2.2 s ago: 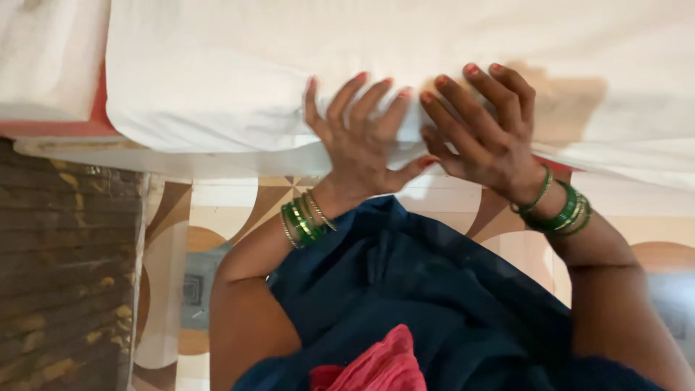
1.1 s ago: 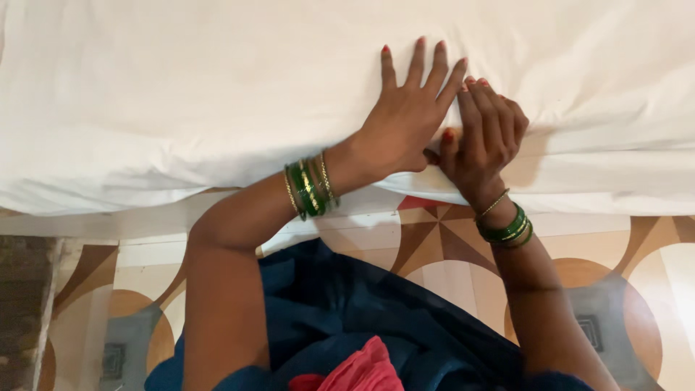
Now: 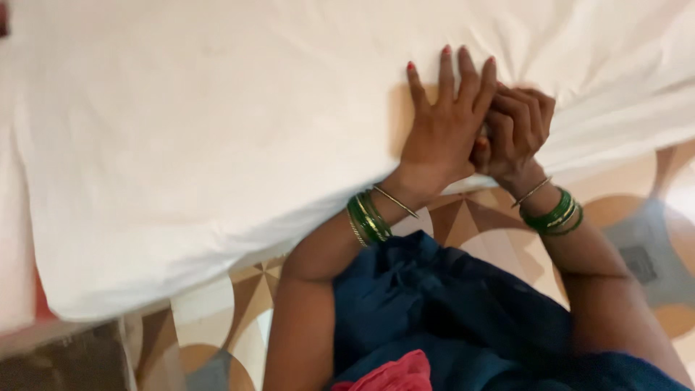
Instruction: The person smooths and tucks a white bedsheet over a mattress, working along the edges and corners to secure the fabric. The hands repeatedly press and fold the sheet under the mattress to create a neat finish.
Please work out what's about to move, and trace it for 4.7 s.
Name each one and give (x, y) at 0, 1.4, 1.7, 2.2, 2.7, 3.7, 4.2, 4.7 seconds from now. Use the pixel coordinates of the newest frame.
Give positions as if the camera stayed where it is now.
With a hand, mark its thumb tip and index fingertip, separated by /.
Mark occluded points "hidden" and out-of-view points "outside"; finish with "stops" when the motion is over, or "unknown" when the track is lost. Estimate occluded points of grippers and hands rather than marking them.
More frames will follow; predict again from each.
white bedsheet: (315, 119) (367, 93) (443, 82) (415, 121) (396, 126) (364, 132) (368, 139) (364, 145)
left hand: (476, 137)/(490, 58) (468, 188)/(478, 98) (495, 183)/(463, 94) (531, 152)/(518, 71) (537, 137)/(516, 76) (501, 105)/(505, 91) stops
right hand: (479, 129)/(485, 109) (550, 116)/(552, 63) (603, 107)/(597, 56) (555, 123)/(561, 81) (466, 206)/(454, 204) (445, 192)/(458, 163) (443, 191)/(458, 158) (449, 201)/(451, 186)

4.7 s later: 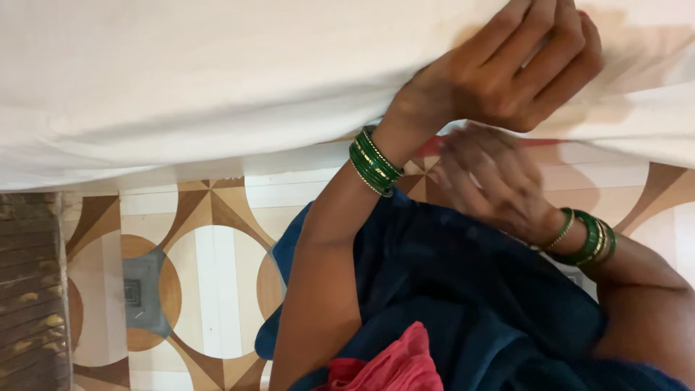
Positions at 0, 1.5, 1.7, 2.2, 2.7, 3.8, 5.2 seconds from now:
white bedsheet: (337, 76) (263, 91) (255, 94) (273, 95) (308, 79) (372, 48) (335, 54)
left hand: (543, 23)/(557, 11) (551, 55)/(555, 36) (553, 60)/(555, 39) (555, 57)/(579, 37) (493, 119)/(526, 2) (460, 135)/(449, 106) (471, 130)/(479, 120)
right hand: (442, 165)/(449, 146) (395, 152)/(391, 134) (403, 158)/(411, 151) (437, 169)/(439, 158) (489, 130)/(520, 69) (475, 126)/(487, 100) (497, 115)/(518, 91)

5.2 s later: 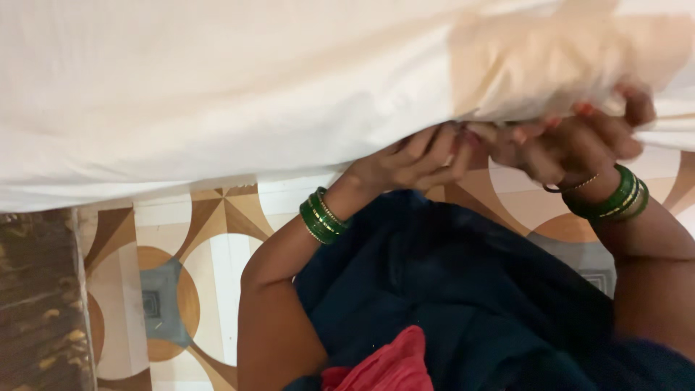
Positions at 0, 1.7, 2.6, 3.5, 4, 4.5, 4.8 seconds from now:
white bedsheet: (326, 85) (377, 52) (371, 70) (218, 42) (276, 29) (338, 38) (305, 64)
left hand: (460, 141)/(466, 132) outside (567, 88)/outside (479, 103)/outside (540, 88)/outside (541, 57)/outside (556, 53)/outside
right hand: (485, 124)/(500, 102) (489, 112)/(504, 91) (456, 135)/(461, 118) (419, 163)/(418, 143) (399, 165)/(391, 141) (398, 150)/(380, 127) (403, 149)/(386, 128)

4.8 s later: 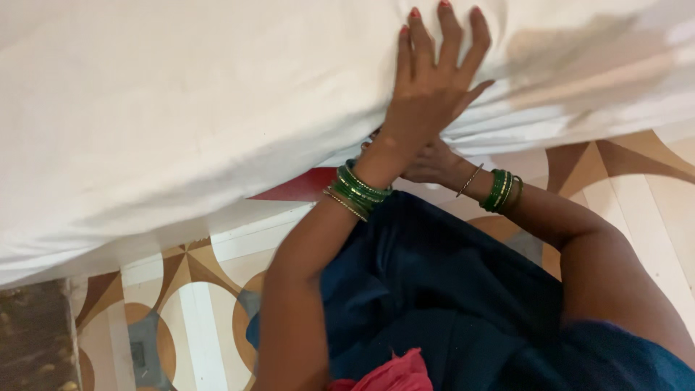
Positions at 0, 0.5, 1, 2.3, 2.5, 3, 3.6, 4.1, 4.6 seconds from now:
white bedsheet: (304, 92) (290, 85) (282, 90) (295, 90) (294, 90) (279, 72) (213, 60) (232, 35) (356, 31)
left hand: (491, 70)/(473, 12) (484, 62)/(457, 15) (456, 58)/(461, 30) (447, 62)/(461, 37) (468, 83)/(466, 52) (462, 71)/(433, 10) (460, 74)/(431, 28) (444, 66)/(422, 26) (501, 81)/(475, 23)
right hand: (391, 161)/(374, 144) (428, 136)/(420, 133) (426, 140)/(413, 131) (462, 143)/(462, 121) (487, 83)/(502, 32) (489, 56)/(504, 2) (491, 58)/(498, 15) (475, 60)/(478, 20) outside

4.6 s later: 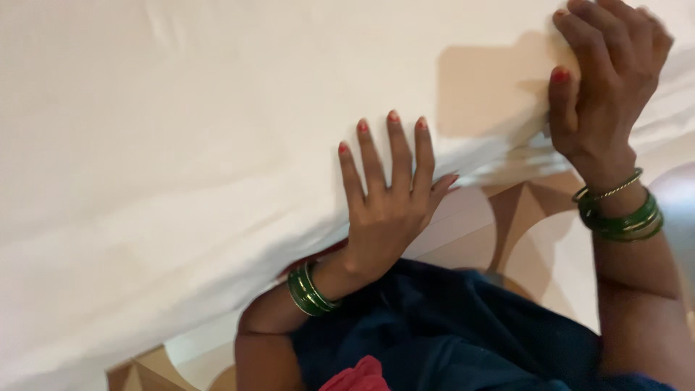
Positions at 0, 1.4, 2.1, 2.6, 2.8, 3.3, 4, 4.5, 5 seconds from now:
white bedsheet: (293, 125) (242, 218) (232, 213) (347, 198) (390, 179) (401, 184) (378, 215) (371, 215) (370, 218)
left hand: (456, 171)/(421, 119) (481, 157)/(475, 158) (477, 169)/(471, 163) (512, 178)/(533, 156) (519, 190)/(562, 174) (583, 202)/(529, 158) (590, 205)/(520, 166) (584, 206)/(513, 165) (582, 211)/(541, 151)
right hand: (562, 74)/(563, 29) (542, 168)/(530, 108) (523, 184)/(508, 124) (472, 284)/(471, 294) (455, 265)/(446, 252) (486, 242)/(483, 236) (537, 227)/(534, 215) (459, 256)/(454, 235) (483, 230)/(484, 222)

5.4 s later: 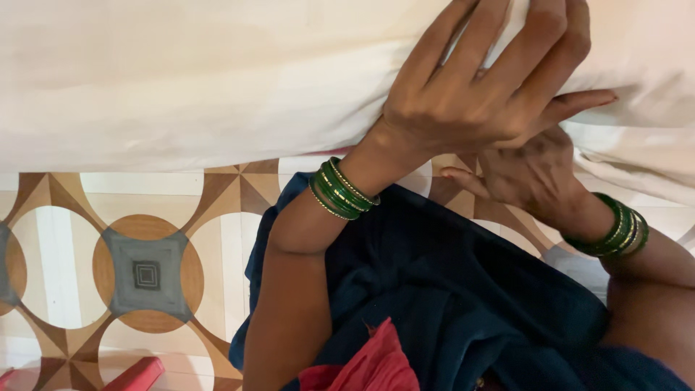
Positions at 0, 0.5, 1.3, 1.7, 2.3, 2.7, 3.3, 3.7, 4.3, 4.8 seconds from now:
white bedsheet: (337, 81) (338, 82) (383, 47) (401, 37) (421, 52) (377, 66) (226, 75) (250, 14) outside (530, 30)
left hand: (602, 88)/outside (605, 80)/outside (545, 81)/outside (537, 100)/(540, 9) (541, 116)/(557, 25) (565, 140)/(578, 58) (520, 141)/(526, 75) (525, 116)/(545, 39) (516, 61)/(479, 62) (478, 57)/(440, 54)
right hand: (439, 162)/(473, 125) (474, 153)/(485, 135) (570, 88)/(615, 20) (597, 89)/(616, 38) (595, 108)/(624, 57) (611, 136)/(629, 80) (568, 98)/(571, 66) (521, 82)/(531, 63) (593, 132)/(614, 110) (532, 124)/(555, 100)

